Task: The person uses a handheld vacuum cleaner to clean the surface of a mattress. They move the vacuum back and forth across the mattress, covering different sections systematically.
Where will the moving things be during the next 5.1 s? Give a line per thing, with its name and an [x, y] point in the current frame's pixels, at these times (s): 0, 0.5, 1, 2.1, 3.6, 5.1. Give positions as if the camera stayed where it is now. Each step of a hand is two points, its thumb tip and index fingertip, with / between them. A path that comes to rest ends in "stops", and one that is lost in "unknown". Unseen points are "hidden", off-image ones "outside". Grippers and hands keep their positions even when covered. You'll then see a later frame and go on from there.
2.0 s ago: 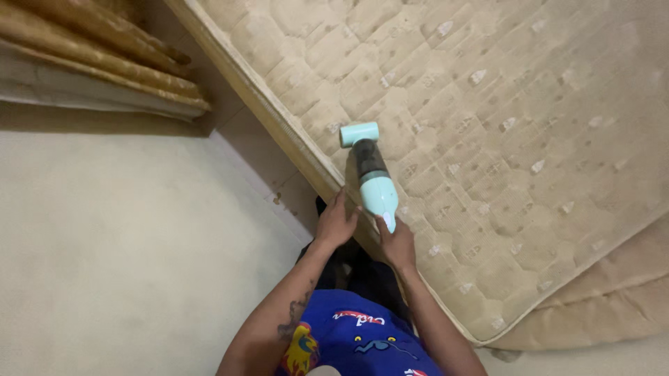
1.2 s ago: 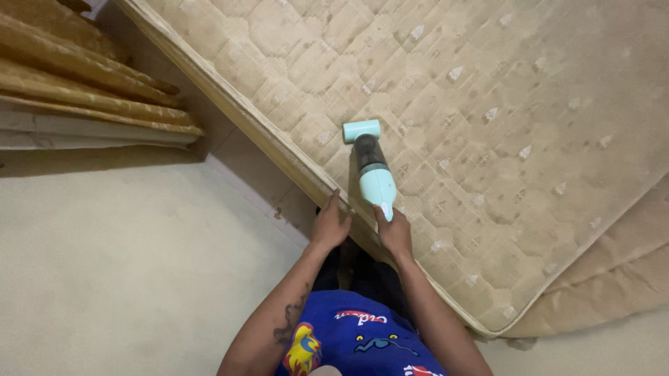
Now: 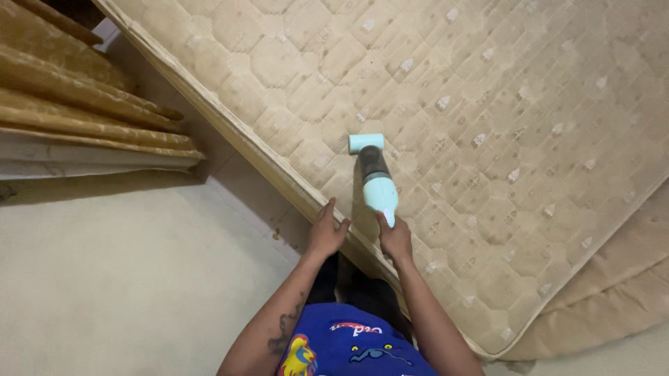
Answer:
light blue handheld vacuum cleaner: [377, 180] [382, 196] [387, 167] [397, 197] [392, 238] [361, 203]
left hand: [348, 221]/[332, 197] [357, 214]/[341, 191] [361, 212]/[344, 188] [367, 229]/[354, 208] [361, 255]/[347, 235] [326, 237]/[324, 219]
right hand: [379, 212]/[382, 224] [383, 230]/[384, 239] [387, 196]/[386, 212] [395, 227]/[392, 244] [399, 271]/[402, 287] [366, 236]/[372, 252]

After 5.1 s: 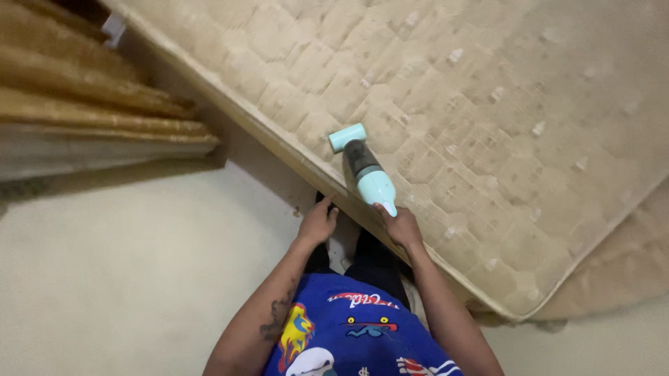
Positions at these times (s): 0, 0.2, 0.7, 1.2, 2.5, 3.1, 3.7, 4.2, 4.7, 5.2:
light blue handheld vacuum cleaner: [369, 173] [369, 186] [386, 236] [396, 198] [420, 182] [417, 208] [440, 189] [420, 224] [445, 208] [447, 229]
left hand: [336, 210]/[333, 193] [332, 205]/[331, 187] [339, 207]/[339, 189] [346, 201]/[348, 181] [358, 193]/[361, 175] [362, 207]/[368, 186] [371, 209]/[381, 188] [363, 213]/[370, 194] [366, 214]/[373, 194] [392, 214]/[399, 191]
right hand: [376, 206]/[385, 222] [374, 220]/[382, 229] [383, 271]/[384, 283] [389, 239]/[405, 235] [399, 215]/[423, 195] [390, 245]/[413, 228] [415, 222]/[439, 206] [392, 260]/[415, 245] [415, 238]/[438, 225] [417, 261]/[440, 248]

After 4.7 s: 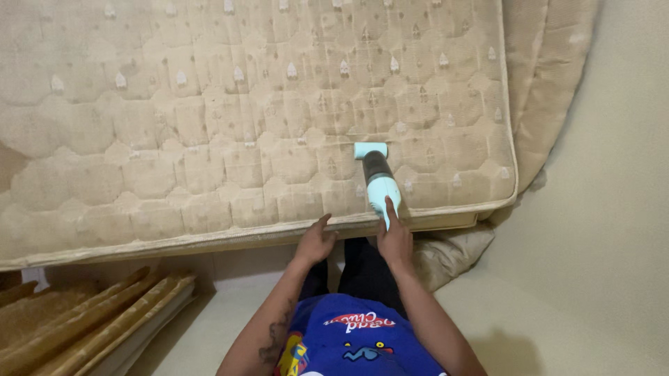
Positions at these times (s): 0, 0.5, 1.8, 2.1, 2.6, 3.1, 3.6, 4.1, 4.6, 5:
light blue handheld vacuum cleaner: [380, 180] [396, 192] [415, 161] [413, 169] [383, 219] [386, 207] [393, 198] [376, 204] [374, 204] [369, 222]
left hand: [336, 233]/[328, 213] [351, 217]/[342, 196] [379, 210]/[365, 191] [372, 209]/[363, 188] [342, 225]/[345, 203] [336, 230]/[341, 209] [345, 234]/[345, 212] [325, 223]/[321, 202] [321, 225]/[313, 202] [318, 237]/[310, 214]
right hand: [381, 219]/[388, 195] [398, 234]/[404, 210] [422, 201]/[424, 176] [415, 215]/[420, 186] [370, 259]/[384, 236] [374, 244]/[387, 221] [383, 239]/[392, 215] [372, 245]/[379, 222] [373, 252]/[382, 222] [372, 271]/[378, 240]

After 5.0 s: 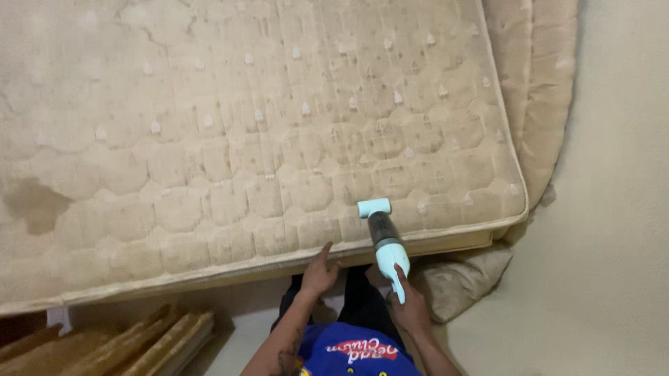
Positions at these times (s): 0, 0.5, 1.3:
light blue handheld vacuum cleaner: [388, 245] [378, 241] [369, 245]
left hand: [338, 264]/[328, 243] [339, 254]/[337, 229] [338, 275]/[337, 252]
right hand: [395, 294]/[398, 262] [376, 285]/[387, 256] [361, 279]/[355, 292]

